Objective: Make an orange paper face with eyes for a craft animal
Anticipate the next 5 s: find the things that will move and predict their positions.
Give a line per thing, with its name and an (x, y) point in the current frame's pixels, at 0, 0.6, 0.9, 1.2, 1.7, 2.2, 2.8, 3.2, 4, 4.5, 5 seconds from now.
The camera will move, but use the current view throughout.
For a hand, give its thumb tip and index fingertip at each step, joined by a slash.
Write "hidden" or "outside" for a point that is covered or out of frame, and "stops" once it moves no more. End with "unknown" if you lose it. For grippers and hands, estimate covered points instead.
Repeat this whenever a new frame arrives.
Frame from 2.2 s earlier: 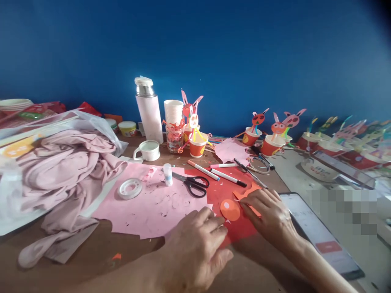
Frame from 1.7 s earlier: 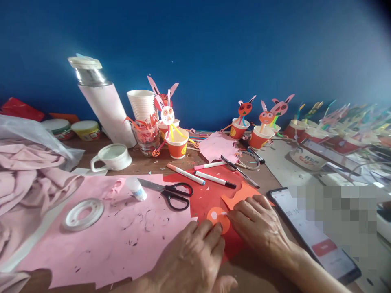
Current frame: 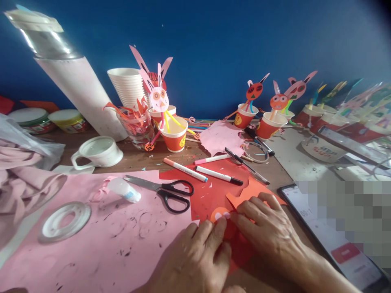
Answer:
round orange paper face: (221, 218) (221, 219) (220, 219) (223, 223) (220, 221) (220, 221) (223, 223) (221, 222) (225, 226) (228, 229) (222, 231)
small pink paper eye: (227, 216) (228, 216) (228, 216) (227, 216) (226, 216) (226, 216) (227, 216) (228, 218) (229, 221) (231, 224) (211, 240)
left hand: (244, 289)/(225, 245) (244, 286)/(228, 249) (246, 288)/(231, 245) outside/(228, 248) outside/(230, 243) outside/(231, 244) outside/(230, 243) outside/(231, 245) outside/(233, 252) outside outside
right hand: (236, 223)/(231, 223) (238, 221)/(236, 227) (241, 220)/(237, 225) (248, 221)/(236, 226) (246, 219)/(229, 225) (242, 227)/(230, 226) (244, 217)/(233, 221) (237, 222)/(224, 219) (253, 205)/(238, 200) (229, 242)/(221, 214) (226, 239)/(217, 226)

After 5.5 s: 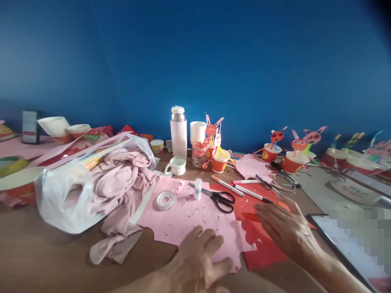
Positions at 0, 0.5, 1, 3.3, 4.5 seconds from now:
round orange paper face: (244, 236) (222, 245) (223, 246) (219, 239) (219, 239)
small pink paper eye: (240, 233) (224, 238) (225, 240) (224, 234) (224, 234)
small pink paper sheet: (253, 168) (253, 168) (253, 168) (253, 168) (251, 158)
left hand: outside/(233, 265) (204, 238)/(201, 256) (225, 278)/(219, 257) (224, 249)/(214, 232) (202, 216)/(188, 231)
right hand: (263, 213)/(254, 215) (236, 270)/(227, 244) (231, 260)/(236, 262) (241, 232)/(248, 248) (249, 165)/(251, 160)

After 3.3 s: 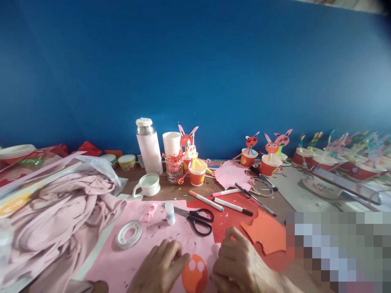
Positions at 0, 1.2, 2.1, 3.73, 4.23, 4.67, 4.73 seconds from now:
small pink paper sheet: (233, 176) (230, 166) (244, 163) (231, 187) stops
left hand: (198, 291)/(188, 267) (171, 252)/(153, 276) (171, 252)/(162, 276) unknown
right hand: (217, 263)/(225, 282) (227, 174)/(229, 168) (258, 183)/(246, 174) (239, 199)/(234, 192) stops

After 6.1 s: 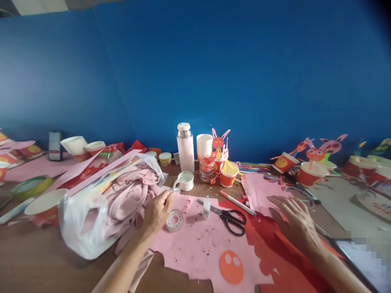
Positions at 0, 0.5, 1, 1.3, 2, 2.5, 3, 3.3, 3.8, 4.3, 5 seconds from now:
small pink paper sheet: (263, 192) (263, 192) (263, 192) (265, 191) (288, 182) (283, 187) (277, 197) (276, 198) (277, 198) (282, 200) (282, 200)
left hand: (172, 194)/(171, 205) (175, 195)/(170, 204) (171, 194)/(169, 205) (169, 194)/(169, 203) (170, 195)/(169, 203) (171, 194)/(170, 206) (170, 193)/(169, 206) (168, 193)/(168, 205) (166, 194)/(165, 198) (169, 195)/(171, 200) (191, 198)/(188, 196)
right hand: (272, 207)/(268, 199) (271, 207)/(265, 202) (274, 208)/(268, 201) (272, 213)/(268, 199) (327, 199)/(315, 190) (315, 201)/(302, 195) (276, 218)/(276, 212) (279, 213)/(276, 210) (275, 216)/(272, 216) (271, 218)/(268, 221) (272, 220)/(266, 223)

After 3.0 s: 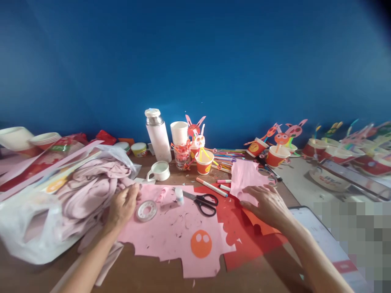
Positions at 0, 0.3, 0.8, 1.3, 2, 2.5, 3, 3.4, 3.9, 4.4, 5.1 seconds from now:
bunch of pink paper scraps: (161, 196) (161, 196) (161, 196) (161, 196) (163, 191) (159, 168) (180, 140) (186, 148) hidden hidden hidden
left hand: (139, 185)/(140, 197) (137, 185)/(138, 197) (136, 185)/(135, 190) (139, 186)/(142, 191) (166, 187)/(163, 185) (159, 166)/(160, 169) (186, 138)/(183, 136) (186, 148)/(184, 146) (186, 148)/(182, 145) (158, 157)/(164, 157) outside
right hand: (243, 198)/(244, 192) (244, 193)/(244, 191) (241, 196)/(240, 196) (238, 198)/(236, 201) (237, 200)/(233, 203) (238, 200)/(234, 204) (238, 199)/(234, 205) (239, 199)/(234, 205) (238, 198)/(234, 204) (236, 201)/(233, 205) (206, 244)/(204, 233)

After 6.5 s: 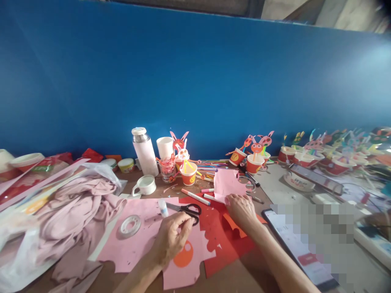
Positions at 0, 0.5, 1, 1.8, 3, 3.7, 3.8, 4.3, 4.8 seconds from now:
round orange paper face: (184, 254) (184, 254) (184, 254) (184, 254) (184, 254) (179, 246) hidden hidden hidden
small pink paper sheet: (229, 184) (226, 179) (231, 228) (227, 179) (223, 187) (228, 191) (228, 191) (228, 191) (226, 195)
large pink paper sheet: (153, 234) (153, 234) (153, 234) (153, 234) (153, 234) (154, 241) stops
red paper sheet: (224, 232) (224, 232) (224, 232) (224, 232) (224, 232) (224, 232) (221, 238) (224, 239) (225, 267)
orange paper offcut: (238, 225) (238, 225) (238, 225) (238, 225) (238, 225) (238, 225) (238, 225) (258, 235) (253, 237)
white marker with orange cap: (196, 197) (196, 197) (196, 197) (196, 197) (196, 197) (196, 197) (196, 197) (197, 201) (200, 207)
white marker with black cap: hidden (219, 201) (219, 201) (219, 201) hidden hidden hidden hidden (219, 218)
left hand: (191, 219)/(192, 231) (188, 219)/(190, 228) (186, 220)/(187, 233) (152, 274)/outside (173, 279)/(180, 259) (167, 261)/(172, 261) (165, 261)/(169, 263) (161, 259)/(166, 267) (161, 258)/(165, 268)
right hand: (225, 202)/(226, 196) (243, 196)/(233, 189) (257, 251)/(242, 234) (240, 193)/(232, 188) (223, 206)/(219, 198) (221, 267)/(220, 268) (220, 264)/(219, 265) (236, 248)/(234, 257) (245, 277)/outside

